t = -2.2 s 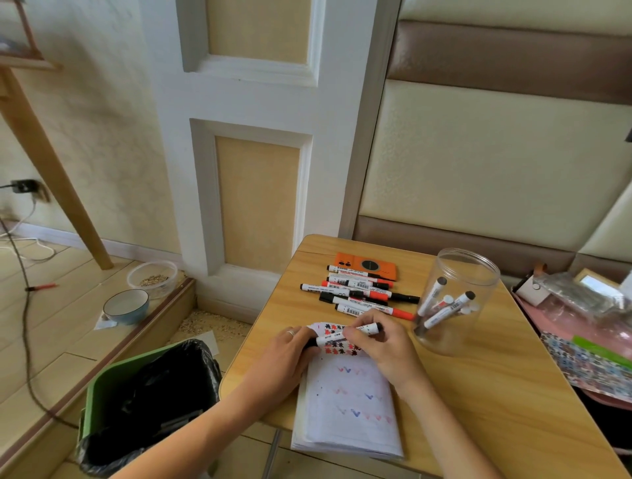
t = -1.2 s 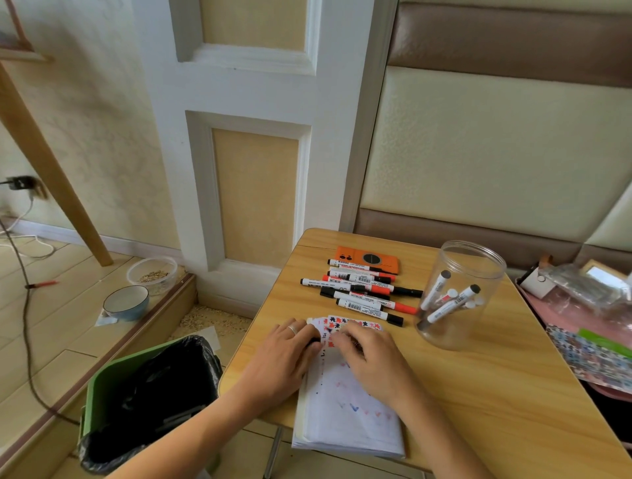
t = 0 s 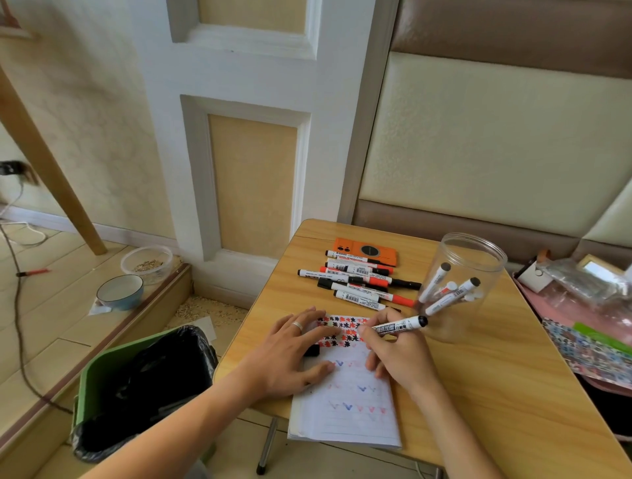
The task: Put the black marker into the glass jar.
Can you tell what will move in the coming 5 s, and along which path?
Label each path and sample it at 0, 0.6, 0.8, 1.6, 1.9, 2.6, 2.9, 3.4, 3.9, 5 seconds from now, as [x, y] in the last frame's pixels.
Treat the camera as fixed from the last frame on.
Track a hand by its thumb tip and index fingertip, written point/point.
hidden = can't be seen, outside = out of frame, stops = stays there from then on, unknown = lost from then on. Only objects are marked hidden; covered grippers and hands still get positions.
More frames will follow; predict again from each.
black whiteboard marker: [397, 326] [391, 326] [392, 325] [392, 324] [390, 324] [389, 324] [388, 324] [370, 329] [347, 334] [326, 338]
left hand: [334, 361]/[341, 325] [332, 361]/[343, 328] [331, 360]/[342, 328] [331, 360]/[342, 328] [331, 361]/[341, 328] [331, 361]/[342, 328] [325, 356]/[333, 320] [318, 342]/[323, 330] [310, 340]/[318, 332] [313, 339]/[315, 334]
right hand: [363, 328]/[367, 332] [358, 332]/[363, 340] [361, 332]/[364, 339] [360, 331]/[364, 336] [359, 332]/[363, 339] [359, 332]/[364, 344] [358, 333]/[363, 343] [337, 326]/[340, 336] [348, 313]/[330, 330] [328, 335]/[332, 338]

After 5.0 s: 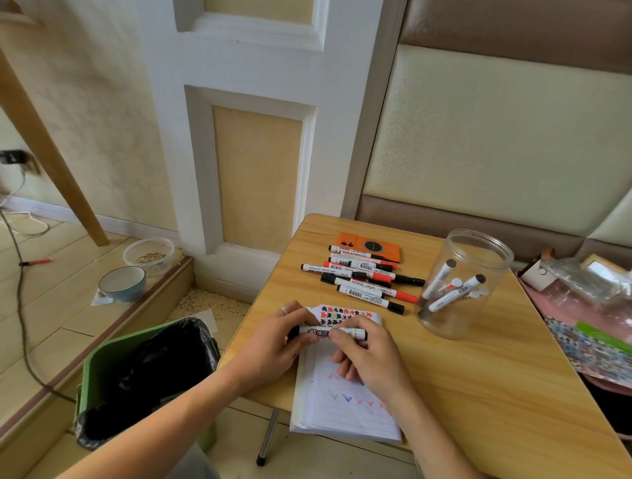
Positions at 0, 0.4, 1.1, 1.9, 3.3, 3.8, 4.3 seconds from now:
black whiteboard marker: [330, 332] [347, 315] [485, 218] hidden [455, 287] stops
black whiteboard marker: [370, 299] [370, 299] [370, 299] [370, 299] [349, 323] [334, 342] [328, 339]
left hand: [317, 333]/[318, 328] [326, 342]/[324, 314] [325, 343]/[331, 312] [326, 342]/[330, 313] [322, 332]/[324, 331] [322, 331]/[323, 343] [322, 330]/[317, 344]
right hand: [332, 329]/[335, 332] [363, 311]/[369, 303] [509, 211]/[503, 192] [454, 229]/[459, 235] [371, 306]/[381, 305] [330, 341]/[335, 336] [318, 340]/[329, 342]

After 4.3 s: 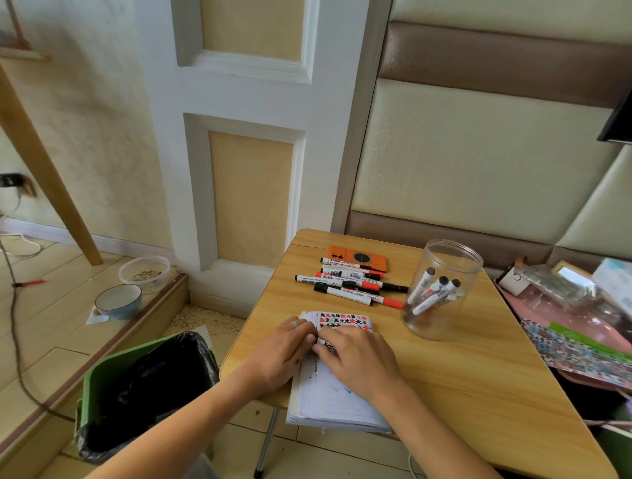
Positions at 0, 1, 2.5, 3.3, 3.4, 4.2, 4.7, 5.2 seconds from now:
black whiteboard marker: [322, 341] [346, 316] [380, 321] [382, 321] [382, 321] [384, 320] [383, 320] [367, 330]
left hand: [317, 331]/[313, 346] [328, 353]/[332, 326] [326, 360]/[348, 343] [325, 360]/[347, 343] [325, 361]/[347, 343] [326, 360]/[348, 343] [313, 360]/[313, 343] [312, 343]/[316, 332]
right hand: [313, 341]/[323, 344] [349, 320]/[345, 324] [352, 329]/[359, 334] [354, 331]/[359, 336] [353, 331]/[359, 335] [355, 327]/[360, 334] [353, 328]/[359, 335] [331, 328]/[339, 337]

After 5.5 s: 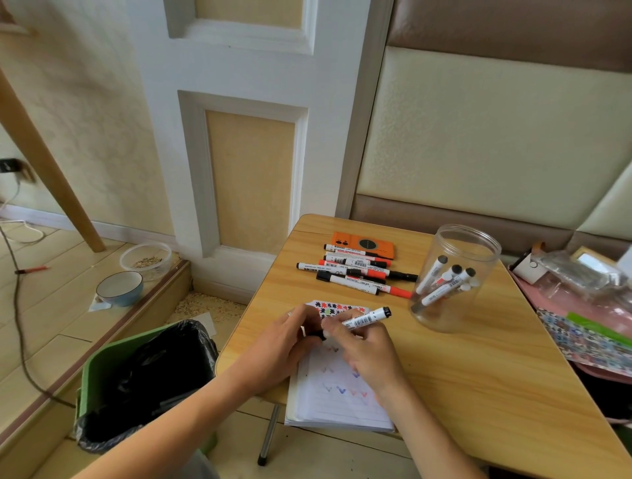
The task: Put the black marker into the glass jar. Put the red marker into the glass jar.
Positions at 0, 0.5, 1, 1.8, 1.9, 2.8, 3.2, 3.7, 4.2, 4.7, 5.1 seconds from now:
black whiteboard marker: [359, 321] [331, 333] [332, 334] [416, 244] [451, 212] [447, 244] [446, 255] stops
black whiteboard marker: [347, 282] [347, 282] [347, 282] [347, 282] [347, 282] [347, 282] [347, 282] [339, 279] [343, 270] [342, 313] [343, 315]
left hand: [314, 336]/[319, 325] [323, 333]/[322, 324] [317, 332]/[320, 332] [324, 343]/[338, 322] [324, 343]/[338, 322] [325, 341]/[338, 321] [332, 330]/[341, 310] [328, 328]/[338, 306] [327, 325]/[333, 313] [325, 306]/[331, 315] [334, 310]/[329, 321]
right hand: [327, 316]/[328, 328] [341, 321]/[338, 328] [325, 333]/[330, 334] [428, 224]/[436, 206] [471, 193]/[479, 176] [442, 232]/[446, 256] [398, 251]/[392, 247] [355, 279]/[354, 275] [355, 277]/[355, 272] [339, 315]/[337, 307] [338, 319]/[339, 314]

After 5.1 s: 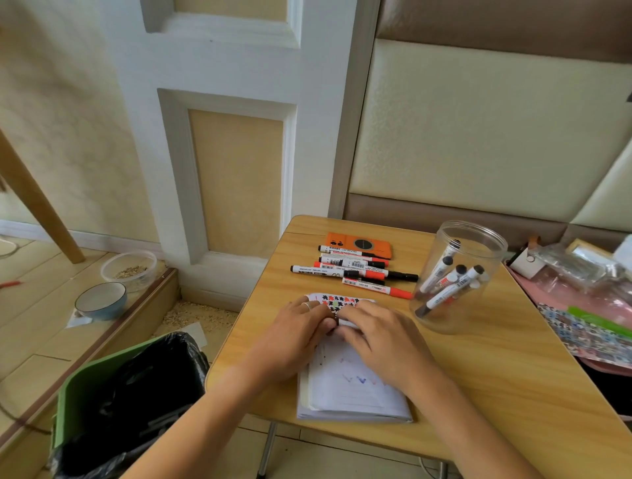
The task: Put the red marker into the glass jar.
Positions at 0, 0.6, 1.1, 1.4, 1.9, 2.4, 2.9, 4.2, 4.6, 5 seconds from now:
black whiteboard marker: [345, 322] [367, 309] [390, 300] [404, 307] [405, 306] [401, 306] [401, 304] [400, 305] [383, 306] [381, 307]
left hand: [333, 316]/[328, 328] [331, 327]/[326, 324] [319, 340]/[355, 326] [345, 351]/[359, 335] [346, 360]/[361, 330] [346, 362]/[360, 331] [346, 362]/[360, 331] [320, 340]/[320, 328] [319, 329]/[321, 319] [321, 328]/[323, 318]
right hand: [339, 326]/[339, 320] [374, 306]/[365, 300] [377, 312]/[370, 295] [377, 305]/[375, 306] [368, 313]/[377, 317] [367, 314]/[375, 318] [367, 314]/[375, 319] [366, 316]/[374, 323] [341, 306]/[349, 317] [339, 305]/[349, 319]

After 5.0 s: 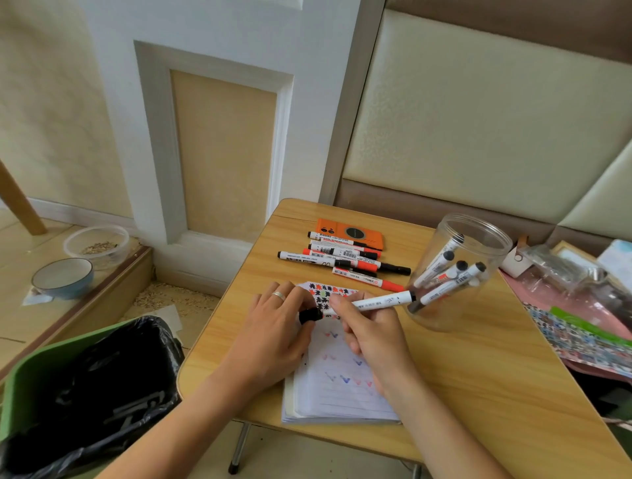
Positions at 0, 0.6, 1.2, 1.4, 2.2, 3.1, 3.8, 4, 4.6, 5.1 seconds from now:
black whiteboard marker: [378, 302] [332, 310] [318, 312] [317, 312] [272, 295] [278, 284] stops
red whiteboard marker: [367, 279] [367, 279] [367, 279] [367, 279] [367, 279] [357, 278] [356, 302] [353, 307] [335, 319] [335, 321]
left hand: [311, 321]/[313, 311] [315, 318]/[315, 312] [315, 314]/[317, 308] [315, 312]/[316, 311] [266, 312]/[260, 308] [301, 320]/[301, 303] [317, 317]/[312, 319] [315, 317]/[310, 315] [315, 316]/[319, 313] [310, 317]/[317, 314]
right hand: [331, 298]/[342, 313] [356, 296]/[354, 301] [344, 299]/[337, 312] [341, 298]/[334, 313] [335, 306]/[327, 308] [374, 279]/[372, 268] [339, 305]/[342, 305] [367, 291]/[369, 291] [333, 322]/[333, 314] [330, 325]/[328, 315]

